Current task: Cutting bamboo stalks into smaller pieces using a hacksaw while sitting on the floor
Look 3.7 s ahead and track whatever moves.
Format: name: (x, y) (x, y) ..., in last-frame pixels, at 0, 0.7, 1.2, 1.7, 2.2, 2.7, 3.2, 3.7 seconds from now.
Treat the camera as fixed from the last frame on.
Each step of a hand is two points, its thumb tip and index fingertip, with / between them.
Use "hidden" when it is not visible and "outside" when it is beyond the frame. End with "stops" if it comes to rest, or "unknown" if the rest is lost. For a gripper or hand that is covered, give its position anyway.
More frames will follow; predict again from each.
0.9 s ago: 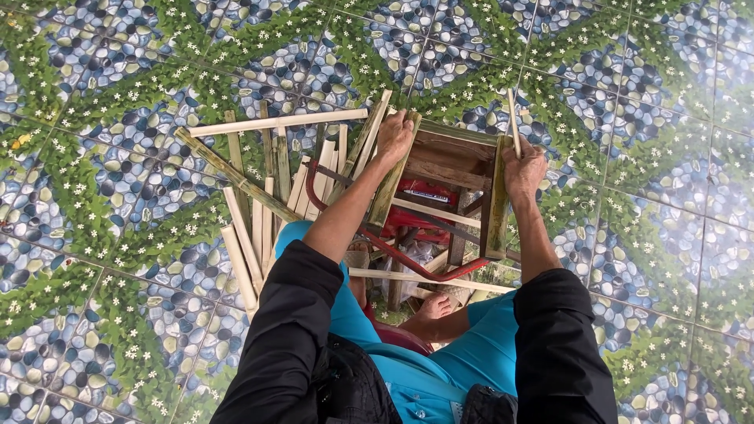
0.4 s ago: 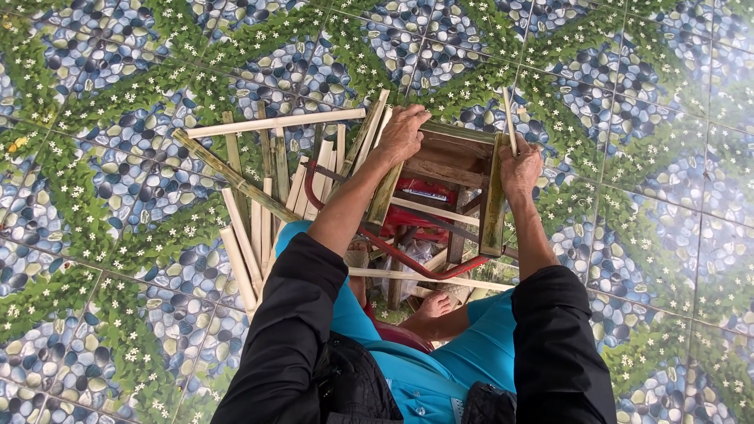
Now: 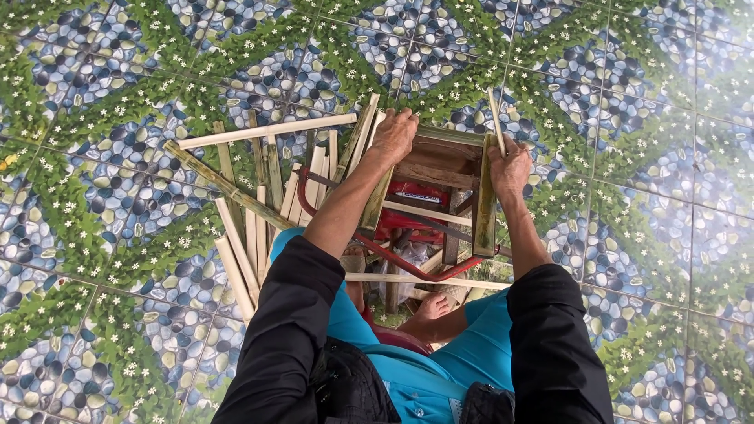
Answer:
thin pale bamboo strip: (497, 121) (497, 123) (491, 123) (488, 126) (482, 127) stops
right hand: (490, 152)/(499, 136) (490, 150)/(497, 134) (480, 154)/(499, 136) stops

